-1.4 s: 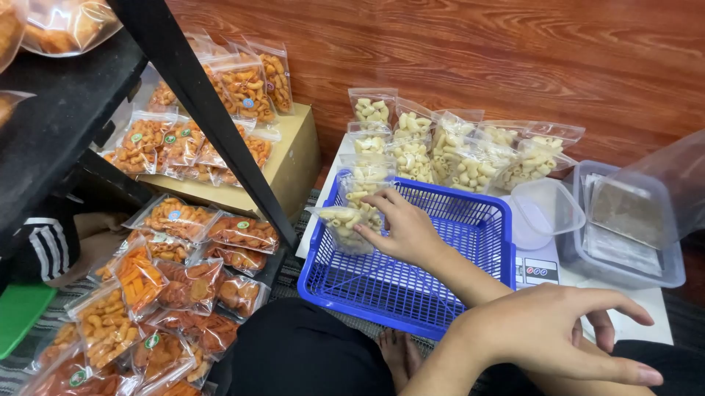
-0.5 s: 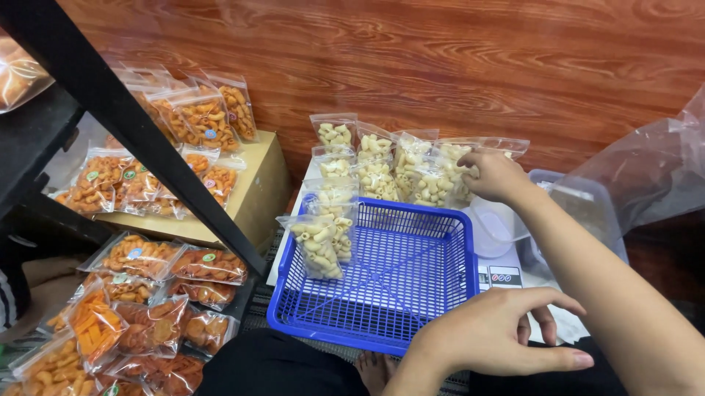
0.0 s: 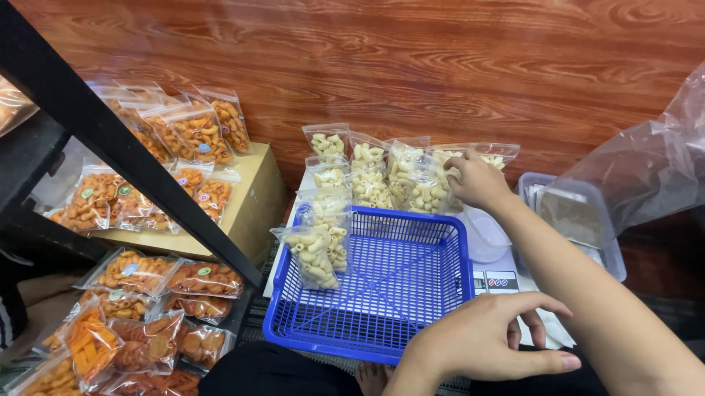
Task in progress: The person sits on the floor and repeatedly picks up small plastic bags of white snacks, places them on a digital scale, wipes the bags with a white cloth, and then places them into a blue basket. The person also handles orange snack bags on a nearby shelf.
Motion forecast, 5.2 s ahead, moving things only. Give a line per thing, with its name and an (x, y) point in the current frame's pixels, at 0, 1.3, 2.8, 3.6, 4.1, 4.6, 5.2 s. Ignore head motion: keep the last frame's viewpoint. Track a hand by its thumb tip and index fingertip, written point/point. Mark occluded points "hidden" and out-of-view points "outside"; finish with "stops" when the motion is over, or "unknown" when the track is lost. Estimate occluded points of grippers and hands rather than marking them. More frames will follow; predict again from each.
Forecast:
zip bag of white snacks: (457, 185) (567, 312) (539, 328) (609, 359) (542, 345) (549, 348) (567, 353)
white cloth: (554, 328) (554, 328) (488, 258) (516, 291) (481, 273) (503, 259) (507, 260)
left hand: (567, 364)/(566, 325) (505, 301)/(484, 275) (486, 315)/(469, 252) (500, 324)/(488, 246) (450, 268)/(463, 259) (475, 309)/(482, 267) (478, 314)/(492, 280)
right hand: (452, 179)/(450, 169) (556, 297)/(550, 296) (487, 299)/(490, 250) (525, 301)/(505, 273) (467, 377)/(473, 284) (532, 316)/(503, 247) (547, 301)/(509, 252)

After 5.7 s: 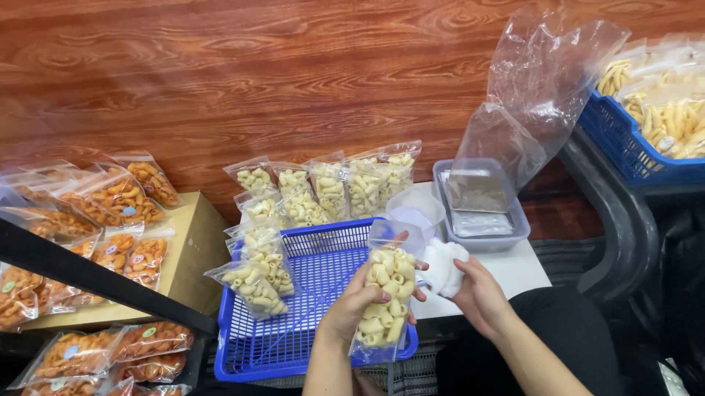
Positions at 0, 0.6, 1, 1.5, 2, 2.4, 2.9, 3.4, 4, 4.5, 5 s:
zip bag of white snacks: (387, 294) (392, 296) (391, 208) (417, 191) (409, 202) (401, 208) (403, 210) (401, 214) (402, 216) (402, 216) (400, 221)
white cloth: (443, 267) (465, 273) (478, 276) stops
left hand: (383, 302)/(403, 237) (413, 308)/(388, 223) (362, 245)/(312, 171) (329, 302)/(324, 267) (328, 308)/(319, 272) (324, 311)/(312, 277) (324, 314)/(316, 273) (327, 314)/(317, 276) (327, 315)/(317, 276) (325, 313)/(314, 276) (305, 267)/(301, 236)
right hand: (459, 263)/(444, 249) (456, 255)/(430, 235) (432, 167)/(423, 167) (449, 178)/(448, 177) (430, 192)/(429, 184) (431, 204)/(422, 194) (429, 202)/(422, 200) (421, 208)/(414, 207) (435, 196)/(431, 192) (460, 187)/(477, 203) (414, 247)/(405, 221)

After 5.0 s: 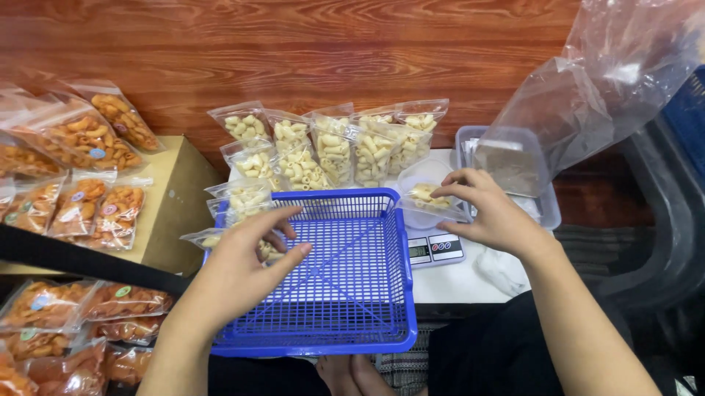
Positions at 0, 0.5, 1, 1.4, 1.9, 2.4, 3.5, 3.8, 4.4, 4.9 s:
zip bag of white snacks: (431, 199) (425, 159) (235, 293) (244, 306) (248, 306) (244, 298) stops
zip bag of white snacks: (302, 171) (302, 171) (302, 171) (302, 171) (302, 171) (302, 171) (308, 170) (306, 167) (319, 122) (491, 170)
left hand: (305, 253)/(303, 209) (204, 199)/(185, 175) (197, 201)/(179, 182) (210, 213)/(192, 197) (216, 216)/(201, 199) (137, 182)/(133, 171) (175, 177)/(169, 172) (175, 177)/(168, 171) (209, 206)/(200, 193) (296, 268)/(289, 230)
right hand: (442, 232)/(434, 199) (448, 149)/(449, 147) (252, 266)/(246, 253) (255, 280)/(240, 271) (253, 289)/(250, 256) (314, 178)/(309, 173) (295, 148)/(290, 146) (296, 144)/(299, 145) (346, 83)/(353, 79) (532, 137)/(526, 133)

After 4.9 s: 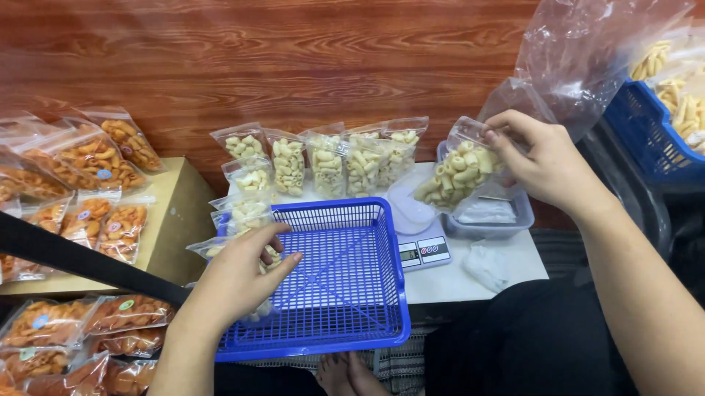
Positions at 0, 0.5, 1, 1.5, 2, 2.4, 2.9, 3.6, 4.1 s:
zip bag of white snacks: (459, 171) (454, 177) (427, 186) (427, 204) (429, 204) (426, 199) (394, 272) (383, 281) (361, 263)
white cloth: (489, 266) (489, 266) (489, 266) (489, 266) (489, 266) (489, 266) (473, 252) (437, 221) (365, 218)
left hand: (295, 262)/(288, 229) (306, 273)/(294, 245) (307, 268)/(298, 238) (308, 270)/(300, 241) (313, 269)/(305, 241) (332, 261)/(331, 233) (413, 288)/(399, 262) (404, 279)/(380, 235) (378, 274)/(367, 226)
right hand: (489, 141)/(484, 139) (473, 153)/(468, 149) (436, 169)/(433, 166) (444, 221)/(438, 198) (488, 198)/(486, 192) (441, 194)/(434, 190) (452, 208)/(421, 205) (444, 238)/(438, 212) (380, 272)/(363, 214)

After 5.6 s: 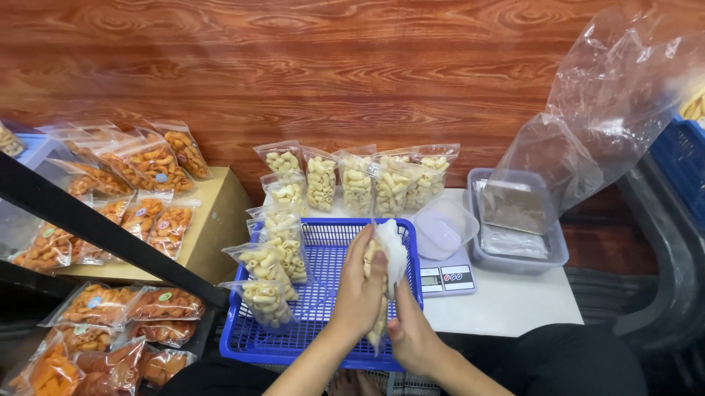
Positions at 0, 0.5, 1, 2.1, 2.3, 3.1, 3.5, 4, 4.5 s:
zip bag of white snacks: (377, 287) (379, 297) (380, 308) (377, 298) (373, 293) (380, 281) (384, 282) (394, 285) (368, 277)
white cloth: (391, 250) (392, 255) (388, 266) (395, 258) (385, 254) (398, 262) (398, 254) (399, 243) (386, 262)
left hand: (380, 252)/(373, 228) (390, 289)/(385, 239) (390, 311)/(395, 265) (386, 277)/(380, 239) (386, 291)/(379, 235) (387, 296)/(387, 231) (404, 277)/(387, 236) (412, 274)/(377, 236) (373, 253)/(371, 231)
right hand: (392, 317)/(384, 260) (408, 305)/(393, 248) (396, 324)/(382, 254) (396, 291)/(396, 244) (389, 318)/(383, 249) (397, 296)/(393, 250) (415, 277)/(393, 250) (433, 287)/(407, 254) (401, 338)/(386, 252)

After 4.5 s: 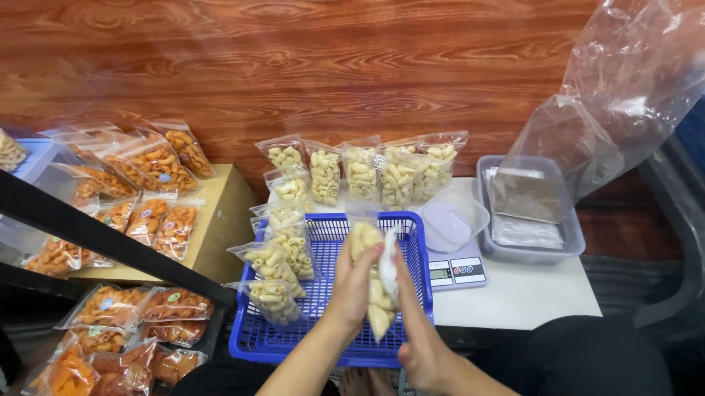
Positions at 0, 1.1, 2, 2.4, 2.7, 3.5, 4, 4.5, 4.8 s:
zip bag of white snacks: (373, 275) (377, 281) (374, 274) (376, 278) (391, 286) (369, 267) (374, 272) (367, 280) (368, 287)
white cloth: (390, 262) (388, 260) (384, 258) (380, 260) (418, 257) (378, 263) (382, 253) stops
left hand: (377, 251)/(375, 227) (373, 242)/(392, 239) (354, 231)/(385, 235) (352, 241)/(386, 242) (388, 254)/(362, 240) (354, 229)/(367, 212) (362, 218)/(393, 235) (356, 216)/(392, 237) (359, 220)/(398, 240)
right hand: (407, 340)/(391, 250) (392, 338)/(391, 254) (401, 321)/(386, 250) (402, 321)/(378, 255) (409, 274)/(408, 244) (373, 339)/(364, 268) (379, 325)/(372, 253) (381, 309)/(388, 245) (384, 304)/(382, 243)

